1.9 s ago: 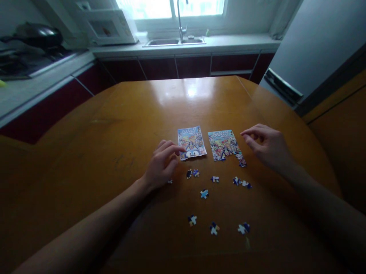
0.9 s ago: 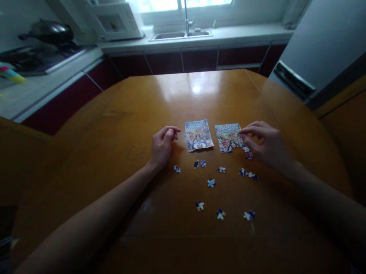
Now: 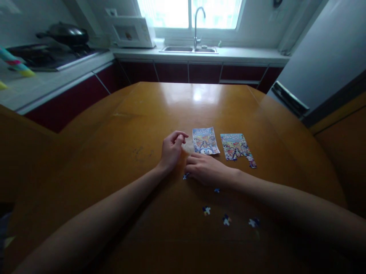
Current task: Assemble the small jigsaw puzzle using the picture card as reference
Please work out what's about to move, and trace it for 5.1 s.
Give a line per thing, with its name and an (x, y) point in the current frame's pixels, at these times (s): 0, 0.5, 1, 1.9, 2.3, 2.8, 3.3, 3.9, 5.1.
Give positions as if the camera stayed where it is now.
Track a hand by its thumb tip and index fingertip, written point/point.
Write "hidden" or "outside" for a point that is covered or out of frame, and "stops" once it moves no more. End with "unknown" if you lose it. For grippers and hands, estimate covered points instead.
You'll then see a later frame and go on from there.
small multicolored jigsaw piece: (186, 176) (225, 159) (241, 157) (239, 166) (240, 158) (237, 156) stops
left hand: (182, 136)/(187, 138) (183, 136)/(187, 138) (182, 137)/(186, 139) (183, 137)/(186, 139) (183, 137)/(186, 139) (183, 137)/(187, 139) (219, 157)/(229, 154) (229, 144)/(234, 142) (200, 132)/(208, 141)
right hand: (189, 173)/(189, 175) (232, 159)/(226, 160) (249, 158)/(243, 159) (243, 167)/(243, 169) (245, 160)/(241, 160) (242, 157)/(239, 161) (251, 153)/(243, 155) (262, 143)/(254, 145) (267, 137)/(261, 137)

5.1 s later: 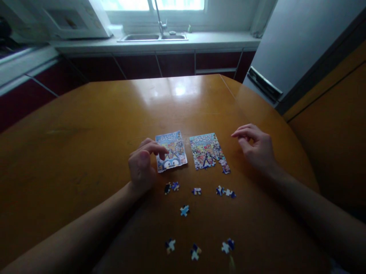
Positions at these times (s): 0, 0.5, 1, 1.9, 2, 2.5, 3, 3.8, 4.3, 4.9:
blue and white patterned jigsaw piece: (220, 191) (220, 191) (220, 191) (220, 191) (220, 191) (220, 191) (214, 189) (215, 184) (219, 162) (220, 162)
white and purple jigsaw piece: (230, 193) (230, 193) (230, 193) (229, 192) (228, 192) (220, 197) stops
left hand: (144, 152)/(167, 156) (149, 145)/(167, 151) (148, 142)/(167, 149) (144, 139)/(167, 149) (144, 139)/(168, 149) (144, 139)/(167, 149) (146, 138)/(168, 149) stops
right hand: (239, 138)/(232, 139) (227, 155)/(222, 156) (237, 143)/(231, 142) (222, 196)/(222, 195) (223, 195)/(222, 195) (215, 191)/(223, 191) (217, 188)/(218, 192) (219, 182)/(219, 186) (222, 163)/(222, 164) (221, 163)/(221, 166)

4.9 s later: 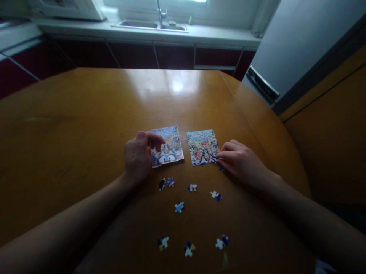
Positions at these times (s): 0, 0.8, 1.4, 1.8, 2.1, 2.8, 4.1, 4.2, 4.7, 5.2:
blue and white patterned jigsaw piece: (217, 159) (217, 159) (218, 158) (220, 155) (219, 158) (204, 177) (206, 176) (213, 164) (218, 158) (218, 158)
left hand: (141, 130)/(164, 144) (141, 129)/(164, 144) (142, 130)/(164, 144) (153, 133)/(165, 146) (155, 132)/(165, 145) (145, 131)/(166, 146) stops
right hand: (218, 160)/(217, 163) (219, 161)/(216, 165) (221, 157)/(217, 158) (223, 153)/(219, 153) (214, 163)/(213, 162) (210, 178)/(206, 180) (211, 176)/(211, 177) (217, 166)/(217, 167) (218, 159)/(218, 161) (218, 159)/(217, 160)

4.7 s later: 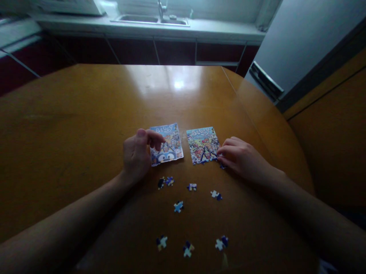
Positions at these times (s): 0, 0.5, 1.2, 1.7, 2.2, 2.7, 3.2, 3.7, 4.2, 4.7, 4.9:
light blue jigsaw piece: (178, 206) (178, 206) (178, 206) (178, 206) (178, 206) (178, 206) (178, 206) (178, 206) (178, 206) (183, 205) (205, 169)
left hand: (142, 128)/(164, 143) (142, 128)/(164, 143) (142, 128)/(164, 143) (142, 128)/(164, 143) (142, 128)/(164, 144) (142, 127)/(164, 143) (142, 129)/(164, 143) (146, 133)/(167, 146) (149, 135)/(169, 147) (151, 138)/(169, 148) (151, 137)/(169, 148)
right hand: (219, 158)/(219, 160) (219, 158)/(218, 159) (221, 158)/(217, 159) (227, 153)/(218, 157) (224, 153)/(219, 158) (224, 155)/(219, 162) (225, 155)/(222, 163) (208, 185)/(202, 187) (191, 203)/(195, 202) (181, 209)/(191, 207) (203, 172)/(211, 174)

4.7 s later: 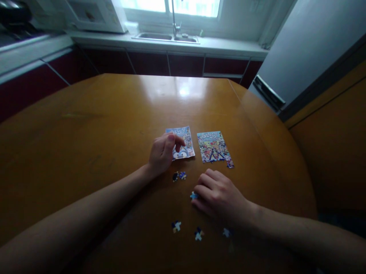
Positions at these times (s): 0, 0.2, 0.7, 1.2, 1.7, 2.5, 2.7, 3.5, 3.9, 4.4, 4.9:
light blue jigsaw piece: (194, 196) (214, 166) (218, 162) (218, 163) stops
left hand: (173, 135)/(184, 146) (173, 135)/(183, 146) (172, 135)/(183, 147) (172, 135)/(183, 147) (195, 165)/(197, 164) (214, 211)/(211, 194) (211, 211)/(208, 196) (202, 179)/(211, 172) (186, 153)/(191, 153) (170, 134)/(174, 130) (171, 135)/(177, 133)
right hand: (193, 199)/(201, 198) (212, 168)/(219, 171) (214, 165)/(224, 168) (220, 165)/(221, 167) (225, 161)/(220, 165) (224, 154)/(216, 148) (224, 155)/(216, 150) (224, 151)/(216, 149) (238, 138)/(231, 135) (239, 137)/(233, 135) (230, 173)/(227, 177)

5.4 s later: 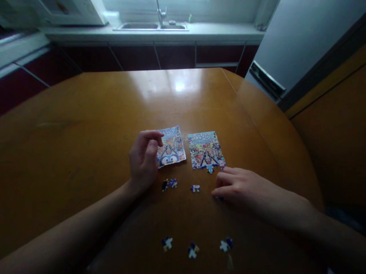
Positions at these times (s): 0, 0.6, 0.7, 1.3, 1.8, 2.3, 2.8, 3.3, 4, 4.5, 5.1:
white and purple jigsaw piece: (218, 197) (218, 196) (217, 196) (215, 187) (207, 173) (204, 170) (200, 173) (200, 170) (204, 171) stops
left hand: (156, 141)/(163, 138) (156, 141)/(164, 139) (156, 140)/(164, 139) (171, 150)/(176, 152) (183, 160)/(186, 160) (184, 161)/(188, 162) (196, 178)/(197, 177) (203, 183)/(199, 171) (202, 173)/(205, 172) (199, 174)/(204, 174) (199, 175)/(205, 174)
right hand: (220, 200)/(217, 207) (221, 194)/(219, 199) (222, 198)/(223, 201) (220, 189)/(219, 192) (212, 174)/(211, 175) (208, 172)/(207, 172) (204, 177)/(205, 177) (199, 171)/(198, 166) (225, 140)/(221, 144) (223, 143)/(220, 148) (221, 149)/(217, 151)

